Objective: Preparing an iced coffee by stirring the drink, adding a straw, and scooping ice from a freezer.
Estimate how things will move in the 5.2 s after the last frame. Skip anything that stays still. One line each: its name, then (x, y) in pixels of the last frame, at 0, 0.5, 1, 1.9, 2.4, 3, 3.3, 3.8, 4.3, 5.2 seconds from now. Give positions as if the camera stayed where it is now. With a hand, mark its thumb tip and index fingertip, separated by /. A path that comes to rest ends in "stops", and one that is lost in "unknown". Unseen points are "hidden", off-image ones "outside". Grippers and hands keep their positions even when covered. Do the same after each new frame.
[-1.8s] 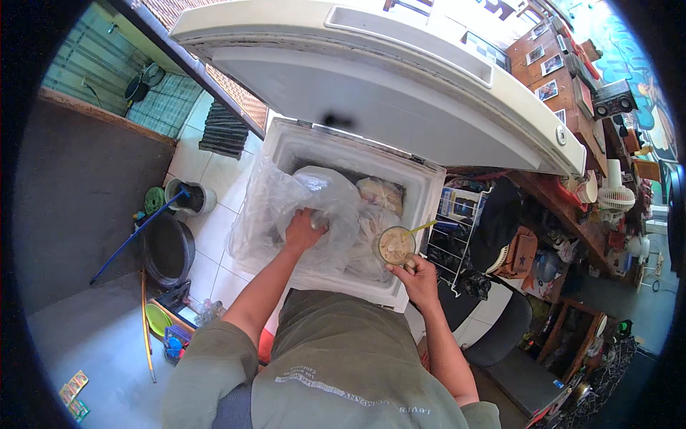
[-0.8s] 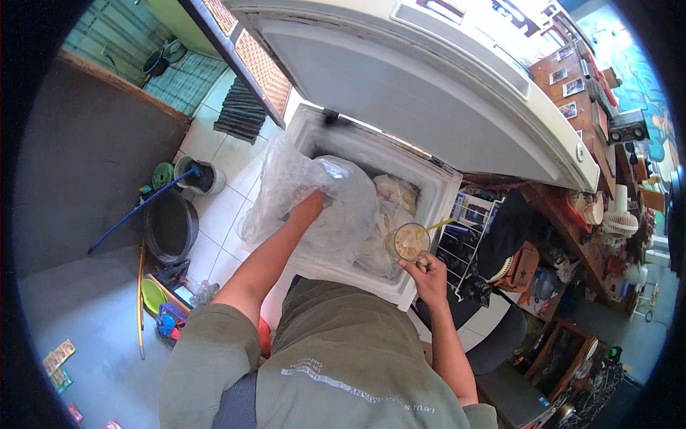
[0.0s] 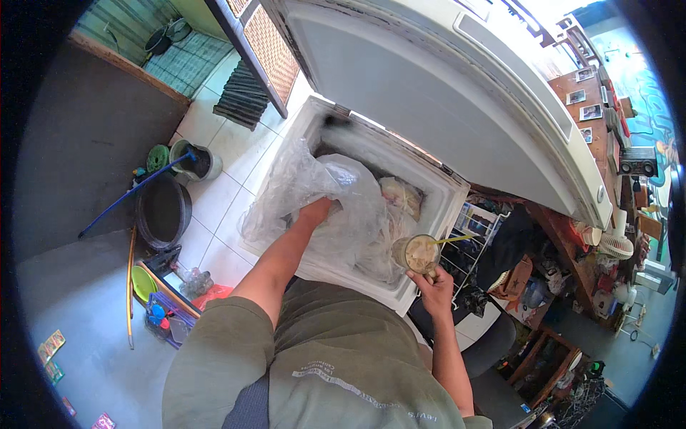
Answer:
glass mug of iced coffee with straw: (418, 254) (419, 256) (420, 255) (418, 254) (417, 254) (388, 247) (381, 253) (400, 255) (430, 268) (432, 261)
metal scoop cup: (332, 207) (338, 207) (334, 214) (335, 214) (338, 215) (363, 244) (377, 258) (327, 205) (349, 211) (349, 211)
left hand: (330, 202)/(330, 199) (330, 205)/(330, 201) (327, 206)/(324, 207) (334, 206)/(334, 199) (339, 208)/(339, 203) (360, 239)/(356, 222) (376, 253)/(371, 238) (323, 201)/(319, 192) (339, 253)/(334, 245) (337, 246)/(350, 231)
right hand: (409, 272)/(415, 270) (410, 276)/(416, 270) (410, 274)/(417, 268) (410, 273)/(417, 269) (407, 273)/(414, 267) (381, 270)/(392, 265) (377, 274)/(393, 274) (390, 274)/(397, 270) (416, 284)/(421, 281) (420, 278)/(425, 271)

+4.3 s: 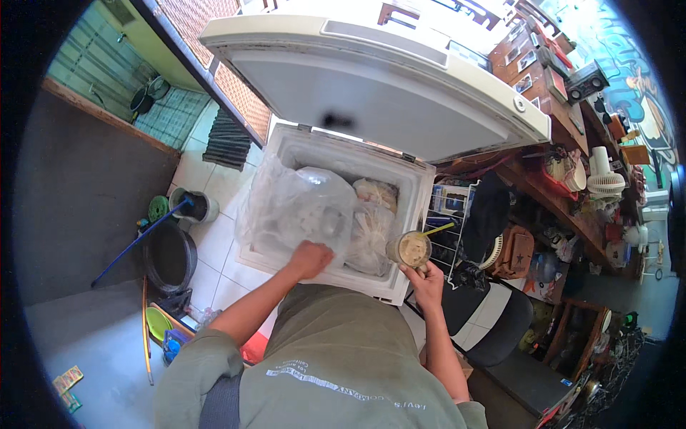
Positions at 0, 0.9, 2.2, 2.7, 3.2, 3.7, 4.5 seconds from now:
glass mug of iced coffee with straw: (412, 249) (411, 242) (441, 239) (456, 249) (418, 232) (414, 228) (417, 224)
dark-bladed knife: hidden hidden (418, 263) (413, 250) (299, 229) (310, 248) (316, 246)
left hand: (328, 258)/(324, 252) (329, 256)/(339, 240) (379, 254)/(376, 246) (403, 262)/(395, 252) (296, 246)/(297, 239) (310, 258)/(312, 253) (312, 252)/(309, 254)
right hand: (401, 267)/(406, 263) (403, 259)/(407, 253) (432, 257)/(436, 249) (445, 267)/(451, 257) (411, 252)/(417, 246) (408, 249)/(414, 240) (417, 246)/(422, 239)

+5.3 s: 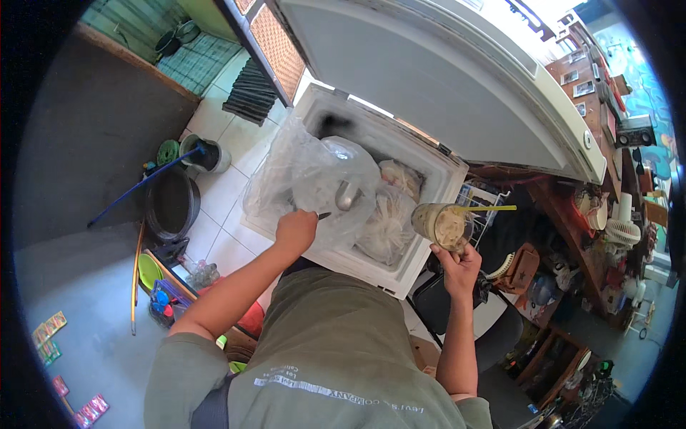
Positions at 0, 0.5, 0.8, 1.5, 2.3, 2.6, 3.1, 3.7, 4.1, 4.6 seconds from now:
glass mug of iced coffee with straw: (443, 224) (446, 225) (446, 226) (451, 233) (453, 228) (455, 229) (452, 227) (452, 232) (451, 234) (460, 248)
dark-bladed knife: (320, 217) (319, 213) (318, 179) (318, 180) (318, 181) (319, 182) (322, 183) (315, 188) (320, 186) (327, 181)
left hand: (314, 226)/(313, 226) (310, 216)/(308, 216) (306, 180)/(303, 181) (307, 171)/(305, 173) (307, 180)/(306, 181) (307, 179)/(305, 180) (310, 192)/(308, 191) (307, 192)/(305, 193) (312, 190)/(306, 192) (312, 184)/(307, 185)
right hand: (433, 246)/(441, 235) (437, 247)/(444, 237) (439, 249)/(446, 239) (438, 254)/(446, 245) (441, 251)/(448, 242) (440, 251)/(448, 240) (443, 248)/(449, 242) (441, 252)/(449, 242) (440, 255)/(448, 245) (447, 263)/(454, 254)

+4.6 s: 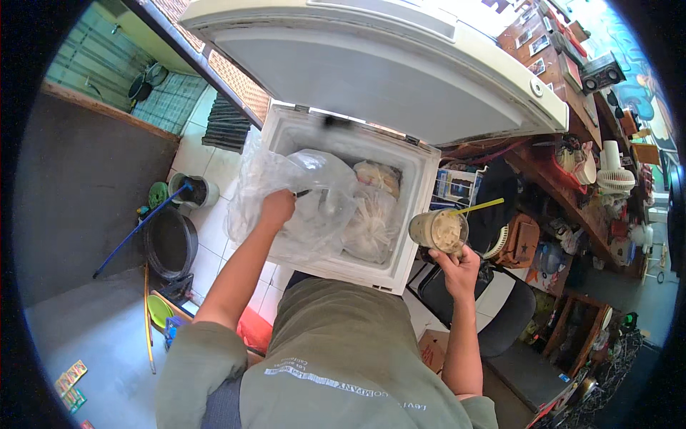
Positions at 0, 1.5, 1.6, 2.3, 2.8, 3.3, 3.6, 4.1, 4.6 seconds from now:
glass mug of iced coffee with straw: (441, 231) (438, 223) (450, 225) (456, 242) (425, 234) (404, 246) (413, 246) (406, 242) (421, 245)
dark-bladed knife: (300, 194) (305, 223) (356, 223) (421, 225) (412, 210) stops
left hand: (292, 200)/(288, 201) (284, 228)/(283, 229) (316, 231)/(315, 230) (409, 237)/(397, 224) (308, 194)/(307, 192) (326, 205)/(316, 186) (333, 221)/(326, 193) (331, 212)/(334, 191) (331, 212)/(316, 194)
right hand: (431, 249)/(437, 238) (429, 244)/(434, 234) (440, 243)/(445, 235) (447, 262)/(451, 254) (417, 255)/(423, 246) (397, 267)/(402, 260) (406, 267)/(411, 261) (400, 263)/(406, 257) (415, 265)/(420, 257)

